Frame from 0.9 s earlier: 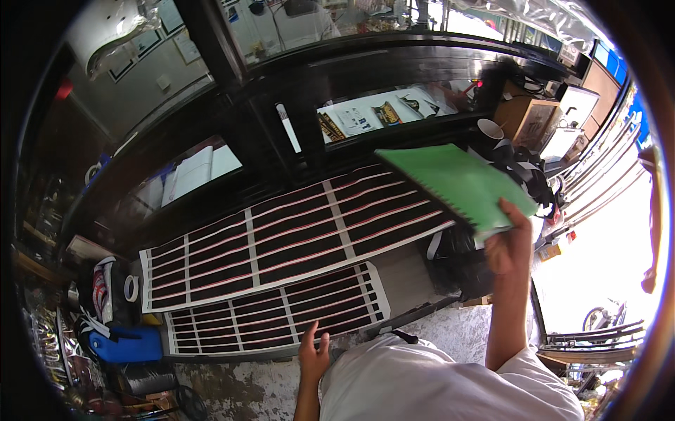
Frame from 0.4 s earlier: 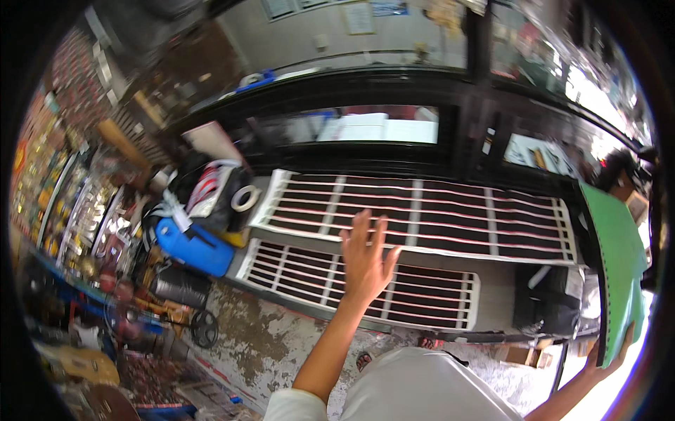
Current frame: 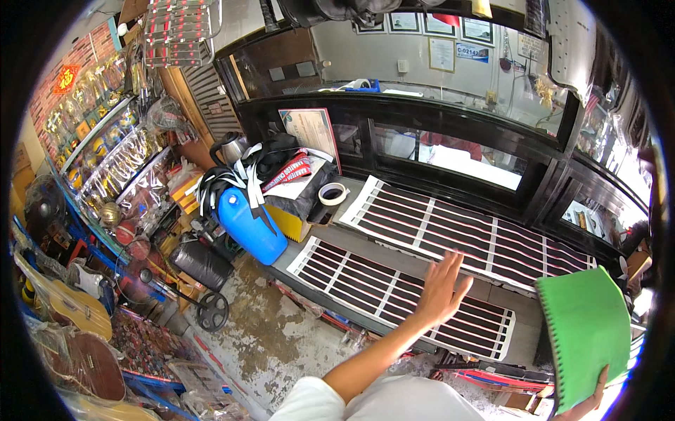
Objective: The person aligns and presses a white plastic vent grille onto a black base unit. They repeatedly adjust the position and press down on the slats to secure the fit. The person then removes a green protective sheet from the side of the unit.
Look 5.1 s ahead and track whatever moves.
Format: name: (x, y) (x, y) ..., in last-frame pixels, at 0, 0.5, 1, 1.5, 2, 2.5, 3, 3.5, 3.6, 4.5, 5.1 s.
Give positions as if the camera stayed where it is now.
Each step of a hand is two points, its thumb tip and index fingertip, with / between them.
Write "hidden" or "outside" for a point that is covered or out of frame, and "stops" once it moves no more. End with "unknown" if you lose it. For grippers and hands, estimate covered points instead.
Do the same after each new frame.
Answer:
green spiral notebook: (585, 332) (454, 340) (440, 368) (453, 375) (403, 332) (394, 375) (359, 373) (289, 301) (296, 283) (300, 241) (291, 232)
left hand: (469, 280)/(463, 255) (325, 297)/(362, 298) (374, 333)/(383, 334) (372, 321)/(405, 342) (377, 332)/(368, 299) (364, 381)/(354, 361) (364, 393)/(351, 382) (309, 337)/(310, 334) (309, 335)/(314, 334) (285, 412)/(287, 409) (291, 412)/(291, 410)
right hand: (592, 362)/(593, 351) (486, 351)/(477, 333) (459, 373)/(449, 367) (463, 399)/(460, 393) (481, 355)/(472, 329) (449, 367)/(431, 349) (407, 380)/(394, 365) (345, 323)/(343, 318) (355, 307)/(354, 302) (344, 255)/(344, 249) (322, 235)/(324, 230)

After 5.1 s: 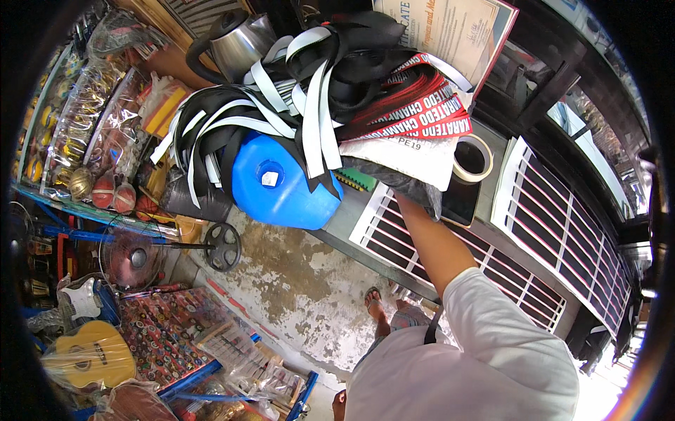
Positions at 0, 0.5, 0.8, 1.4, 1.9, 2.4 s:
left hand: (347, 379)/(346, 377) (325, 364)/(325, 362) (315, 291)/(315, 293) (331, 225)/(326, 224) (492, 287)/(497, 264) (493, 281)/(493, 258)
right hand: (393, 172)/(394, 164) (388, 207)/(388, 200) (435, 332)/(434, 321) (500, 352)/(514, 344) (513, 294)/(526, 280) (521, 296)/(536, 285)

